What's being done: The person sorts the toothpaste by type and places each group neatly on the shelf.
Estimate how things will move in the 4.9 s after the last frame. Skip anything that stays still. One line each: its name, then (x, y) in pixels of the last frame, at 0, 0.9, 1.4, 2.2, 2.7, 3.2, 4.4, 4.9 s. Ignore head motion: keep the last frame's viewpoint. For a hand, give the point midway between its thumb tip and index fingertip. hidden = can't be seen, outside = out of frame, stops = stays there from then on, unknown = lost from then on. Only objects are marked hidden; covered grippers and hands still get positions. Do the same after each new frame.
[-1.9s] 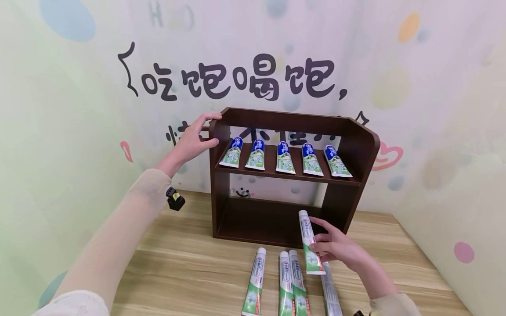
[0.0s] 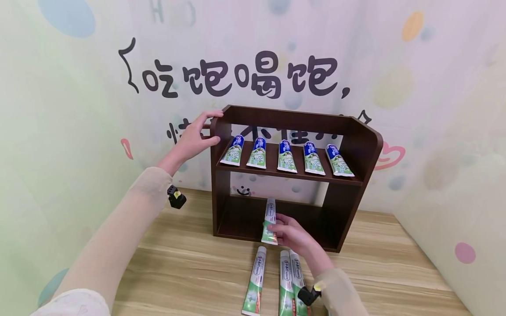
white and green toothpaste tube: (270, 222) (255, 215) (245, 206) (236, 208) (234, 210) (229, 212) stops
right hand: (269, 220) (256, 216) (246, 210) (236, 211) (234, 215) (229, 217) (228, 221) (228, 221)

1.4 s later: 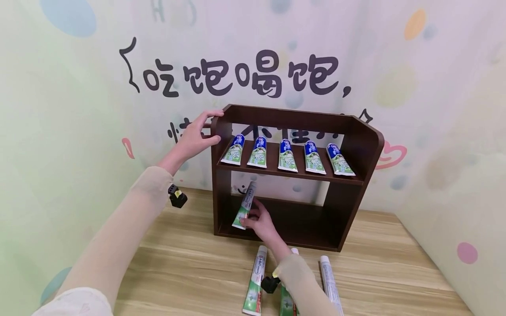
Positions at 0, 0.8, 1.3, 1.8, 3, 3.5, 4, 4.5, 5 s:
white and green toothpaste tube: (246, 205) (236, 207) (235, 210) (229, 211) stops
right hand: (247, 209) (237, 210) (234, 214) (230, 217) (229, 221) stops

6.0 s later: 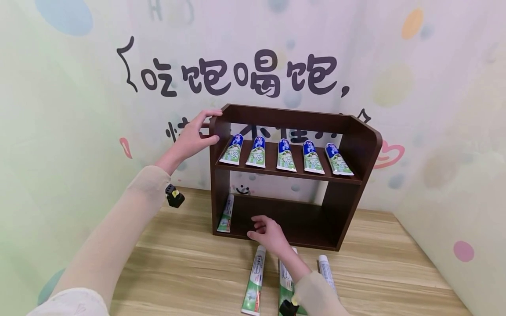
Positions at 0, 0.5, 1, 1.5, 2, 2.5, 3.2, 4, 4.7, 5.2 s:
white and green toothpaste tube: (255, 281) (255, 281) (254, 280) (252, 280) (251, 280) (250, 279) (245, 270) (243, 253) (243, 240) (248, 226)
right hand: (249, 226) (253, 246) (255, 259) (250, 260) (245, 266) (244, 265) (242, 256) (244, 243) (244, 233) (250, 221)

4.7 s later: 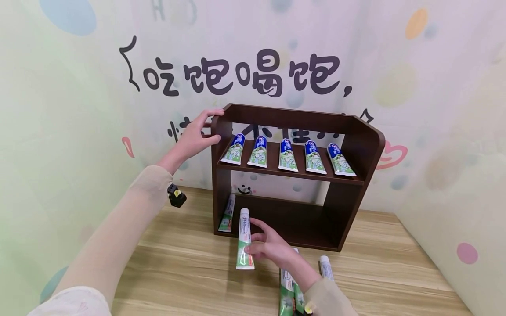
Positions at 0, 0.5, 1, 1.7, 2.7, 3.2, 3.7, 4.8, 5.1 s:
white and green toothpaste tube: (244, 240) (249, 226) (251, 218) (256, 209) (250, 207) (250, 210) (248, 213) stops
right hand: (246, 233) (251, 221) (255, 215) (259, 207) (253, 207) (253, 211) (252, 213) (249, 216) (247, 217)

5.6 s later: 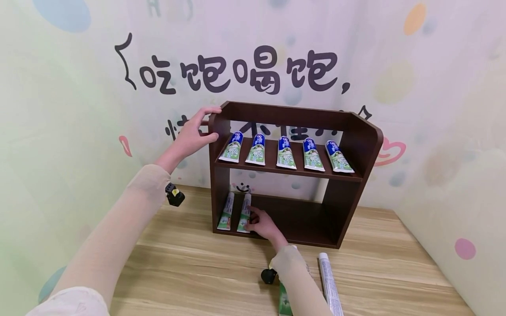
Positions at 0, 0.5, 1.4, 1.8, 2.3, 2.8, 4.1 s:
right hand: (245, 216) (245, 216) (245, 216) (245, 216) (252, 210) (263, 212) (306, 242)

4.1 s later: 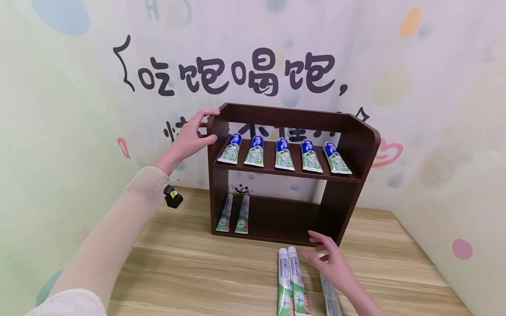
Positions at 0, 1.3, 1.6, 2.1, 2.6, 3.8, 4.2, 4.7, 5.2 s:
white and green toothpaste tube: (329, 290) (326, 286) (324, 286) (324, 285) (327, 283) (312, 286) (314, 286) (313, 276) (299, 249)
right hand: (304, 243) (320, 278) (315, 277) (319, 278) (321, 277) (306, 280) (309, 278) (307, 263) (295, 238)

